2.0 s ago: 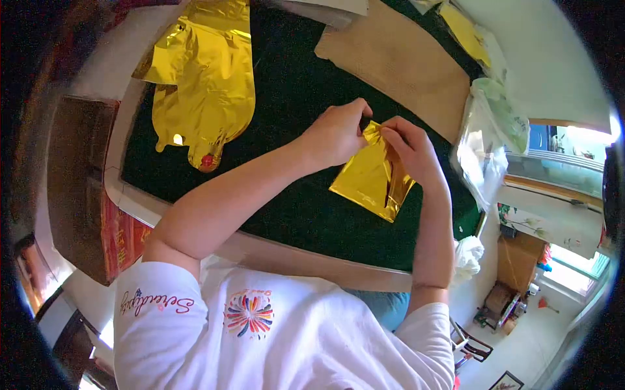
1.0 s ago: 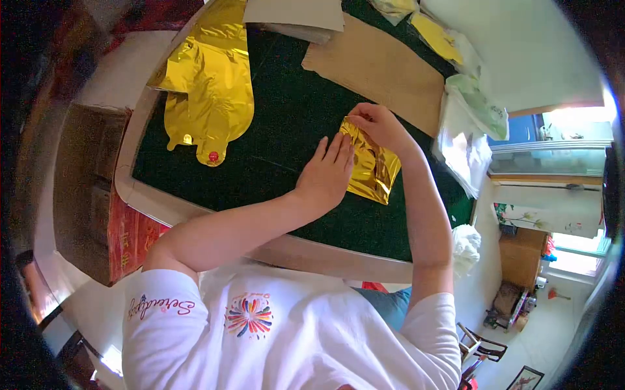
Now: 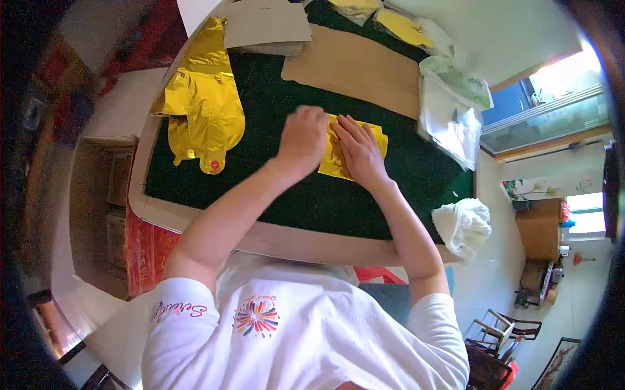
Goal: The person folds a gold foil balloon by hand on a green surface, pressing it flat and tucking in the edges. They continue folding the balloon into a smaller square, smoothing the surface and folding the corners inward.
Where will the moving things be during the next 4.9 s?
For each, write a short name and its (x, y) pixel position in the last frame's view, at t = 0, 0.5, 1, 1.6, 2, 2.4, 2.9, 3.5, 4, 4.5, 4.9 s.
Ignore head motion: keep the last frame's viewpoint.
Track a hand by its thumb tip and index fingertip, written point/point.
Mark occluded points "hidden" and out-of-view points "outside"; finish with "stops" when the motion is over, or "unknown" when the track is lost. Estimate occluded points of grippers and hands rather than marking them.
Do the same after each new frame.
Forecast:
gold foil balloon: (350, 147) (350, 148) (352, 150) (360, 151) (366, 152) (369, 152) (374, 152) (379, 152) (370, 151) stops
left hand: (326, 128)/(327, 116) (320, 113)/(320, 111) (324, 139)/(331, 117) (370, 150)/(374, 123) (368, 147)/(377, 123) unknown
right hand: (341, 143)/(337, 123) (342, 144)/(329, 128) (358, 137)/(355, 118) (401, 158)/(400, 150) (406, 171)/(402, 152) (403, 186)/(395, 172) (400, 193)/(393, 179) (397, 180)/(392, 165) (388, 165)/(386, 154) (385, 157)/(385, 149) (391, 158)/(394, 144)

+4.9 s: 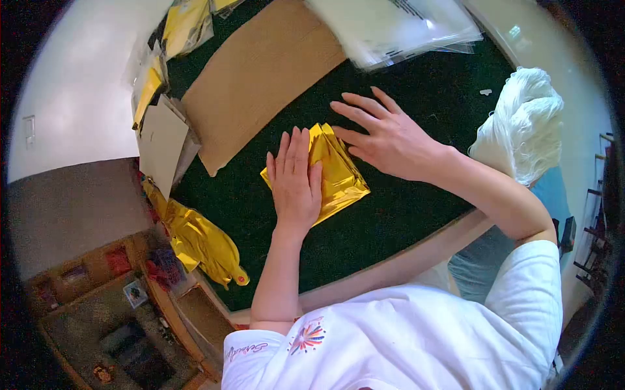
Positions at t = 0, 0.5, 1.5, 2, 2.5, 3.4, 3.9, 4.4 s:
left hand: (319, 163)/(306, 131) (332, 170)/(318, 134) (340, 174)/(313, 132) (334, 173)/(313, 132) (328, 168)/(311, 132) unknown
right hand: (353, 151)/(342, 132) (343, 151)/(331, 132) (354, 161)/(341, 149) (393, 175)/(363, 167) (383, 176)/(357, 170) (350, 158)/(337, 141) (354, 153)/(333, 133) (351, 153)/(331, 132)

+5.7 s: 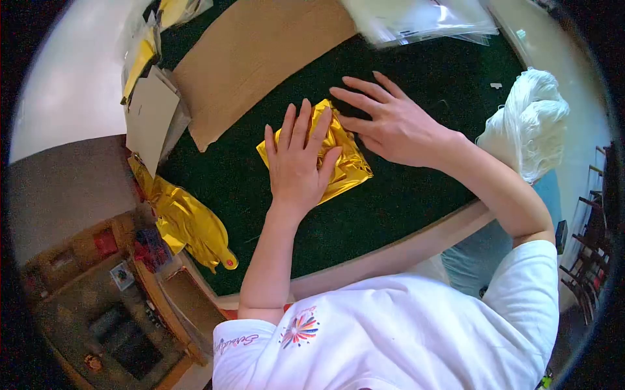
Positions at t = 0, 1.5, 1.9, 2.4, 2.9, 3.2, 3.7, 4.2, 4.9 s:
gold foil balloon: (320, 153) (323, 160) (317, 156) (326, 181) (311, 182) (277, 154) (272, 131) (266, 143) (287, 170)
right hand: (363, 133)/(339, 119) (367, 129)/(347, 115) (340, 99)/(337, 86) (326, 124)/(326, 117) (307, 139)/(292, 113) (296, 115)/(293, 99) (305, 116)/(302, 101) (293, 126)/(296, 118) (290, 133)/(288, 98)

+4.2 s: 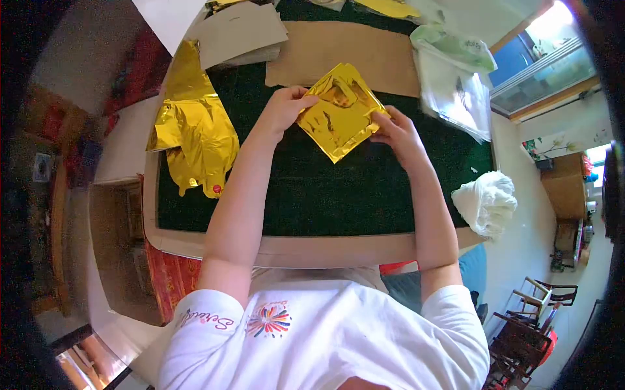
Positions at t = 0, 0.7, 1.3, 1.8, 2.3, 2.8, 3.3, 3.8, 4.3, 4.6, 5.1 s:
gold foil balloon: (341, 112) (345, 137) (359, 130) (350, 136) (340, 141) (340, 157) (336, 160) (347, 126) (357, 145) (352, 157) (313, 166)
left hand: (318, 98)/(316, 100) (331, 114)/(328, 117) (323, 107)/(329, 107) (321, 109)/(321, 112) (314, 112)/(314, 117) (314, 130)/(313, 134) (306, 118)/(304, 138) (309, 134)/(299, 141) (288, 117)/(281, 118) (292, 124)/(286, 133) (282, 163)/(269, 140)
right hand: (373, 113)/(368, 113) (371, 115)/(376, 98) (386, 109)/(380, 106) (376, 113)/(370, 108) (374, 116)/(371, 116) (372, 197)/(365, 168) (389, 155)/(383, 145) (375, 84)/(371, 82) (408, 166)/(407, 168) (385, 199)/(376, 191) (335, 247)/(322, 241)

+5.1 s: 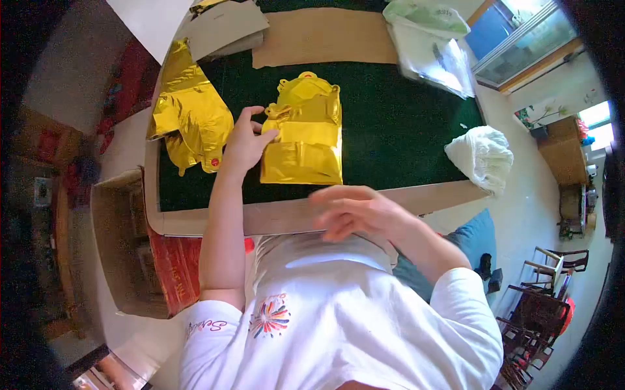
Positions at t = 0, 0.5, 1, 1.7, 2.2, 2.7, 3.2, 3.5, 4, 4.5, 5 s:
gold foil balloon: (305, 132) (331, 122) (331, 121) (331, 122) (325, 120) (323, 125) stops
left hand: (275, 130)/(260, 112) (301, 114)/(289, 88) (353, 133)/(356, 108) (355, 134)/(355, 111) (279, 99)/(275, 101) (306, 117)/(298, 126) (308, 128)/(298, 122) (301, 129)/(297, 121) (302, 137)/(293, 124) stops
right hand: (333, 195)/(319, 195) (370, 104)/(371, 96) (362, 102)/(370, 91) (357, 95)/(364, 92) (329, 120)/(324, 98) (329, 124)/(324, 101) (336, 113)/(329, 93) (324, 108)/(311, 99) (321, 106)/(311, 98) (316, 115)/(302, 111) (316, 117)/(302, 107)

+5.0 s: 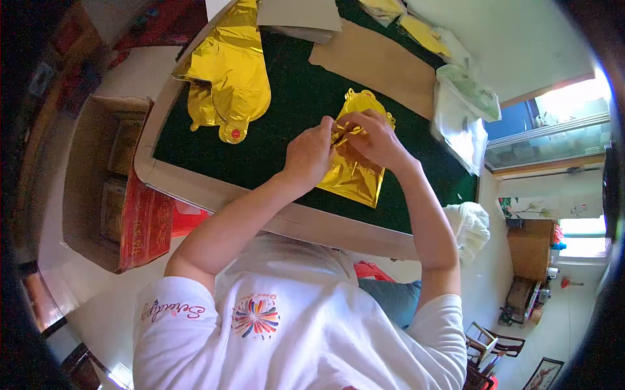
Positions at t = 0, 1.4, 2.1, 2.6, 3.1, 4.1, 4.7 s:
gold foil balloon: (355, 151) (358, 162) (359, 161) (360, 161) (361, 160) (362, 161) (366, 159)
left hand: (331, 151)/(329, 131) (337, 151)/(331, 127) (335, 153)/(331, 131) (338, 155)/(336, 136) (339, 155)/(338, 135) (349, 148)/(339, 145) (345, 186)/(356, 168)
right hand: (352, 138)/(345, 123) (363, 130)/(351, 106) (360, 154)/(349, 137) (359, 153)/(357, 145) (357, 152)/(352, 145) (359, 145)/(356, 144) (357, 143)/(357, 144)

